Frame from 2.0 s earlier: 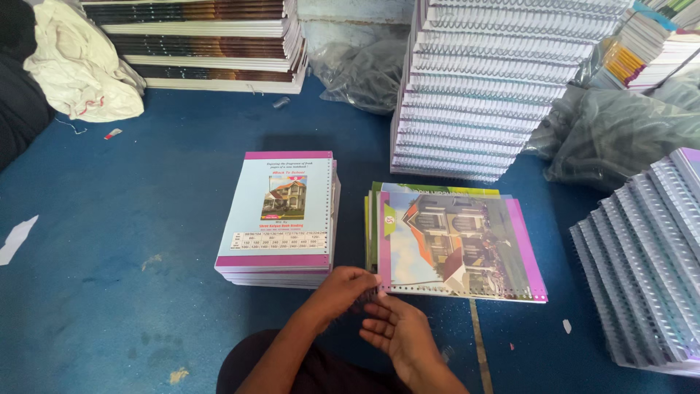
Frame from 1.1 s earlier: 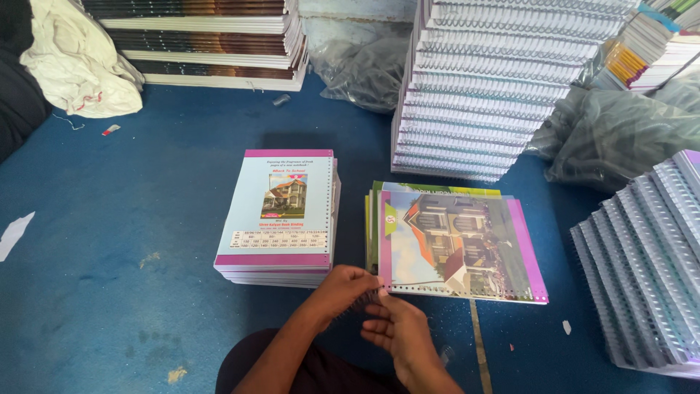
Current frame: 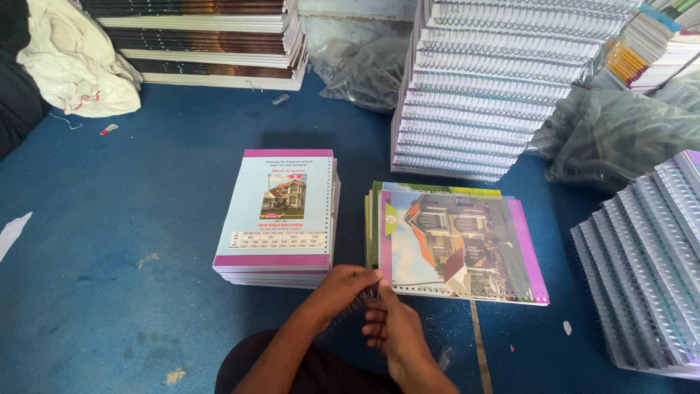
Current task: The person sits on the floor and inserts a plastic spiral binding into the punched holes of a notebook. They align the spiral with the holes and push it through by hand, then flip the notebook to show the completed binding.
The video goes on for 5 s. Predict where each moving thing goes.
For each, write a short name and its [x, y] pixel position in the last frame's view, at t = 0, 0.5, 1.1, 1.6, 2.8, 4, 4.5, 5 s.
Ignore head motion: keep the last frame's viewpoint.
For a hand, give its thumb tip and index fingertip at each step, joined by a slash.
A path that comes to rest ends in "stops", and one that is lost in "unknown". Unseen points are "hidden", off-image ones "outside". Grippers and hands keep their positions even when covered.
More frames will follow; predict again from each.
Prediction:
left hand: [379, 272]/[381, 291] [370, 281]/[367, 286] [371, 290]/[368, 286] [374, 300]/[369, 282] [374, 280]/[368, 295] [377, 292]/[370, 292] [374, 296]/[370, 297] [375, 285]/[367, 299]
right hand: [386, 286]/[369, 307] [382, 297]/[371, 297] [383, 293]/[378, 303] [391, 290]/[376, 307] [385, 295]/[380, 301] [401, 283]/[380, 294] [390, 293]/[380, 296] [399, 290]/[384, 293]

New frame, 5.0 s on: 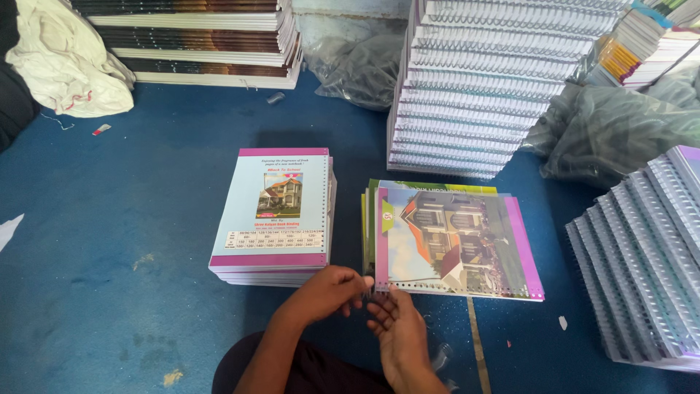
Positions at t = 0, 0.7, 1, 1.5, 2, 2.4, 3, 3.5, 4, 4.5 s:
left hand: [371, 283]/[363, 298] [371, 279]/[362, 302] [370, 306]/[363, 281] [370, 299]/[364, 284] [368, 300]/[362, 285] [369, 311]/[360, 277] [368, 276]/[355, 306] [364, 301]/[360, 293] [367, 295]/[362, 287] [364, 310]/[354, 284]
right hand: [395, 288]/[380, 290] [394, 286]/[385, 283] [391, 281]/[386, 294] [388, 282]/[383, 295] [391, 283]/[383, 297] [404, 280]/[387, 292] [407, 279]/[384, 295] [400, 283]/[389, 282] [399, 279]/[386, 290] [405, 282]/[391, 295]

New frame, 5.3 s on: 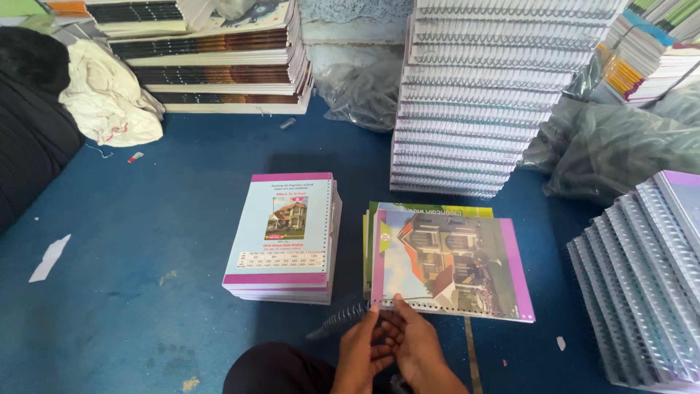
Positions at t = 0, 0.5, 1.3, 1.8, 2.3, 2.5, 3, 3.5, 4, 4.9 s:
clear plastic spiral coil: [350, 314] [359, 299] [360, 298] [361, 302] [370, 301] [369, 300] [364, 300] [368, 306] [377, 303] [373, 302]
left hand: [373, 311]/[385, 324] [372, 294]/[377, 295] [383, 278]/[384, 300] [379, 293]/[380, 299] [375, 292]/[376, 293] [386, 292]/[376, 298] [381, 294]/[377, 295] [380, 297]/[375, 301] [389, 295]/[379, 301] [388, 295]/[385, 299]
right hand: [399, 297]/[389, 307] [402, 296]/[389, 311] [402, 298]/[388, 304] [405, 296]/[397, 313] [405, 298]/[405, 303] [405, 307]/[406, 297] [412, 306]/[400, 311] [415, 301]/[406, 314] [415, 294]/[407, 305] [408, 303]/[402, 316]

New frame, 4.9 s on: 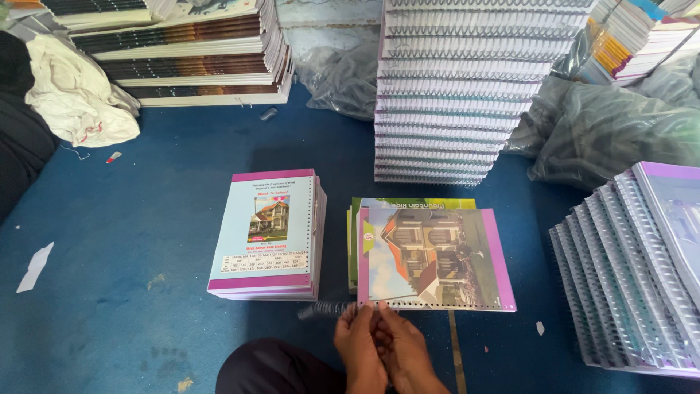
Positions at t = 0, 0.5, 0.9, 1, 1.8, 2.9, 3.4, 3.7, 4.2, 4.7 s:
clear plastic spiral coil: [352, 309] [352, 310] [356, 309] [355, 311] [362, 307] [363, 306] [357, 309] [361, 312] stops
right hand: [386, 308]/[381, 319] [399, 300]/[387, 316] [398, 298]/[387, 308] [388, 308]/[392, 301] [390, 303]/[388, 309] [403, 314]/[391, 313] [410, 308]/[400, 315] [407, 302]/[395, 319] [394, 318]/[396, 310] [386, 317]/[392, 310]

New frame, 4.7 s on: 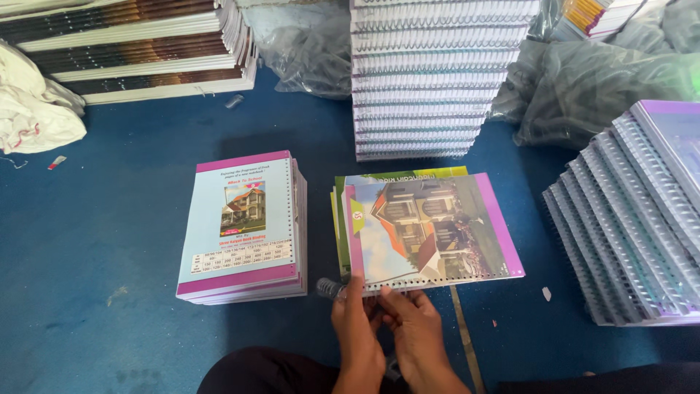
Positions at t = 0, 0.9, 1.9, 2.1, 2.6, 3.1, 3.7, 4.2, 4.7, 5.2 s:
left hand: [357, 277]/[366, 280] [364, 287]/[369, 288] [357, 286]/[350, 283] [362, 276]/[358, 287] [360, 277]/[356, 289] [359, 277]/[365, 289] [361, 281]/[356, 293] [358, 285]/[354, 285] stops
right hand: [389, 290]/[395, 284] [413, 283]/[399, 291] [394, 280]/[399, 284] [392, 292]/[395, 281] [399, 288]/[398, 284] [418, 281]/[401, 283] [428, 274]/[405, 282] [406, 276]/[398, 279] [397, 277]/[396, 287] [419, 273]/[405, 291]

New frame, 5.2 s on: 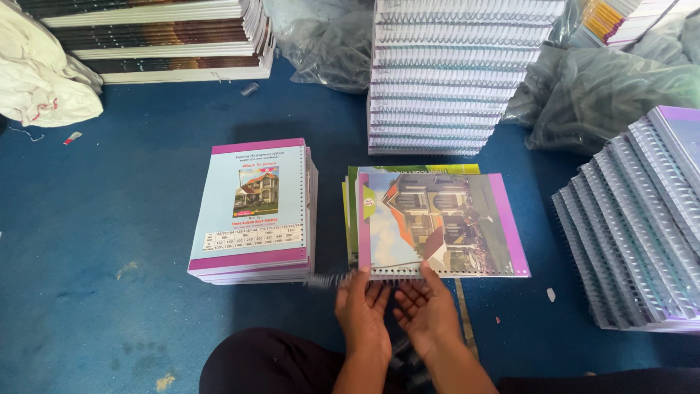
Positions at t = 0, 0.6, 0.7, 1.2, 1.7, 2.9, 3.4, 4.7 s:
right hand: [426, 264]/[411, 281] [433, 262]/[414, 281] [431, 260]/[415, 282] [409, 267]/[409, 276] [404, 269]/[406, 274] [433, 273]/[419, 285] [432, 265]/[416, 268] [423, 268]/[415, 267]

